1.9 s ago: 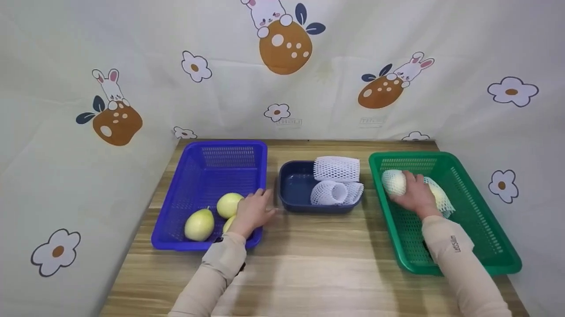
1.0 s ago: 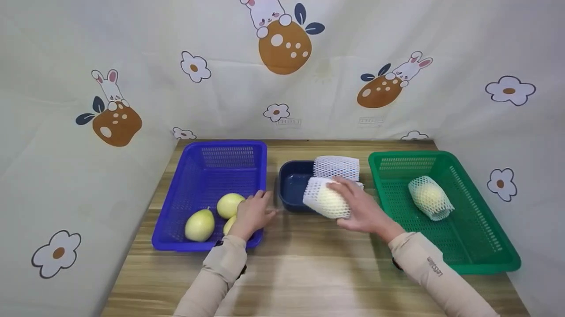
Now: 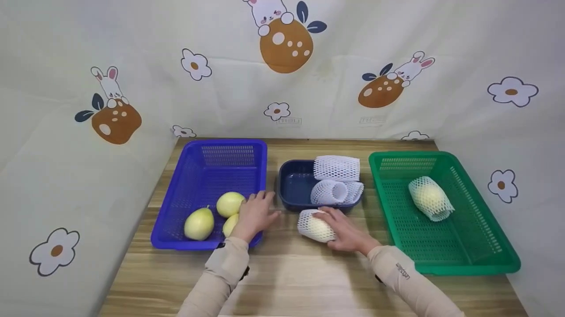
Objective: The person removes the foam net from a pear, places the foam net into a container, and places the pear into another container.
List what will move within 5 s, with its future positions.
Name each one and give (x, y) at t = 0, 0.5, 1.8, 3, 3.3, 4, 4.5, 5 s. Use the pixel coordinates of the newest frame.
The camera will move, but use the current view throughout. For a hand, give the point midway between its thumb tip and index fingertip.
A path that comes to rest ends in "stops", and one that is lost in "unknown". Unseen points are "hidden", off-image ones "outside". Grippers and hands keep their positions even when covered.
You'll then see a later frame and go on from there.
white foam net: (315, 225) (315, 225) (321, 230) (323, 233) (322, 231) (325, 234) stops
left hand: (273, 206) (275, 207) (310, 227) (303, 226) (306, 227) (312, 232) (312, 234) (311, 237)
right hand: (318, 232) (318, 232) (322, 235) (325, 236) (327, 236) (326, 235) (329, 231) (331, 232)

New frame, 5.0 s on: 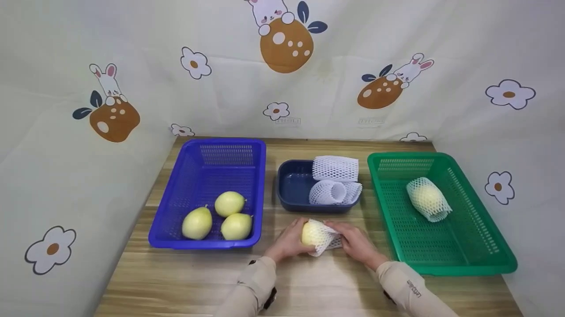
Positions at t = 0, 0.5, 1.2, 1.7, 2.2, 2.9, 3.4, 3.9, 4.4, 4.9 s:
yellow pear: (313, 233) (304, 233) (300, 233) (293, 221) (270, 200) (232, 178) (221, 187) (221, 191) (216, 192) (214, 199)
white foam net: (326, 237) (327, 232) (329, 221) (326, 199) (327, 172) (324, 151) (318, 148) (318, 144) (307, 152) (299, 172)
left hand: (310, 237) (304, 235) (299, 236) (290, 223) (267, 202) (229, 180) (218, 188) (217, 192) (211, 193) (207, 199)
right hand: (329, 232) (334, 227) (339, 218) (341, 199) (342, 173) (339, 153) (331, 149) (329, 146) (319, 155) (308, 172)

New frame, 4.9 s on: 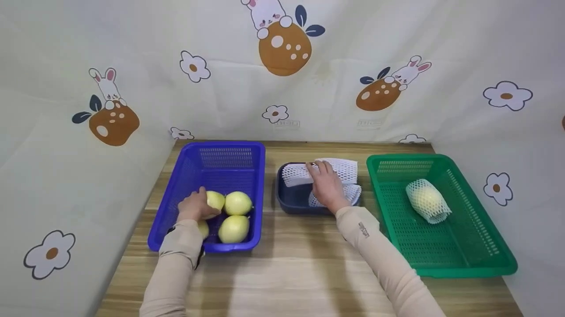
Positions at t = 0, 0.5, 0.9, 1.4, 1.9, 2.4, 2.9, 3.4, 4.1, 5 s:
white foam net: (298, 174) (300, 193) (301, 192) (302, 192) (308, 189) stops
left hand: (207, 202) (210, 204) (213, 207) (213, 207) (216, 194) (245, 174) (266, 187) (270, 199) (269, 203) (269, 204)
right hand: (308, 174) (301, 188) (303, 189) (303, 182) (329, 164) (363, 152) (402, 154) (418, 177) (416, 192) (419, 200)

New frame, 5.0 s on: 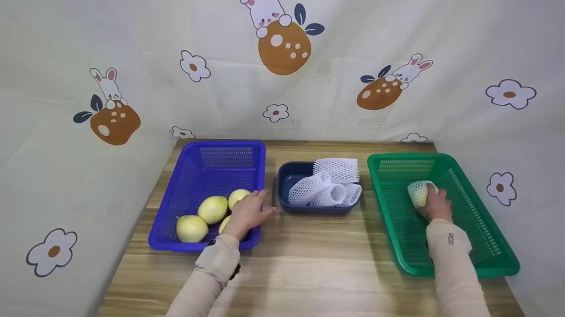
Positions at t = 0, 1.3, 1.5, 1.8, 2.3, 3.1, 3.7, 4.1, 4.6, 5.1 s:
yellow pear: (424, 195) (387, 148) (366, 156) (334, 187) (313, 223) (313, 231) stops
white foam net: (420, 193) (381, 143) (358, 151) (326, 183) (306, 220) (307, 229) (309, 230) (309, 230) (310, 231) (314, 232)
left hand: (268, 203) (267, 204) (267, 203) (267, 204) (267, 205) (267, 205) (272, 205) (290, 215) (302, 232) (307, 230)
right hand: (421, 199) (385, 150) (365, 161) (335, 191) (314, 226) (313, 234) (313, 233) (314, 234) (314, 235) (319, 237)

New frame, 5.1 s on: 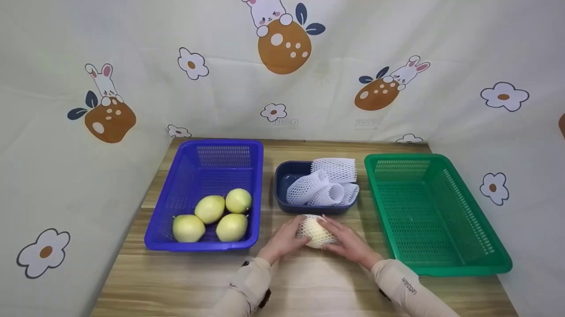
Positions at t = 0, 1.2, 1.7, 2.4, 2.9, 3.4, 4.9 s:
yellow pear: (315, 231) (316, 233) (315, 232) (315, 232) (313, 231) (308, 233) (257, 184)
white foam net: (316, 231) (319, 233) (321, 233) (323, 234) (323, 235) (327, 232) (331, 174)
left hand: (305, 229) (303, 229) (308, 231) (310, 234) (309, 237) (306, 236) (254, 187)
right hand: (317, 237) (316, 237) (319, 237) (322, 236) (325, 233) (332, 230) (341, 176)

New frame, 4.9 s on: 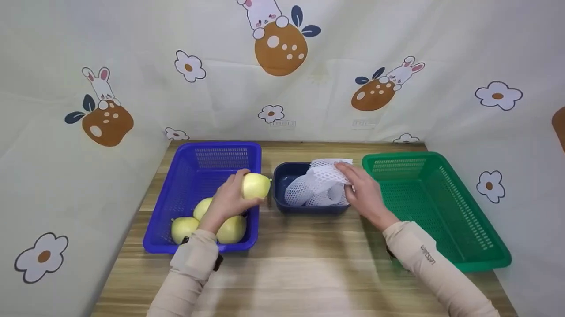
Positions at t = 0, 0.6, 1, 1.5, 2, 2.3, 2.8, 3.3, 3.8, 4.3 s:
yellow pear: (255, 186) (225, 182) (217, 187) (219, 192) (220, 192) (220, 192) (220, 189) (222, 186) stops
white foam net: (329, 174) (331, 155) (327, 149) (324, 148) (310, 160) (307, 164) (312, 165) stops
left hand: (252, 188) (223, 184) (215, 189) (216, 193) (216, 193) (216, 191) (217, 190) (219, 188) stops
right hand: (339, 176) (343, 152) (339, 147) (333, 145) (319, 156) (311, 171) (308, 178) stops

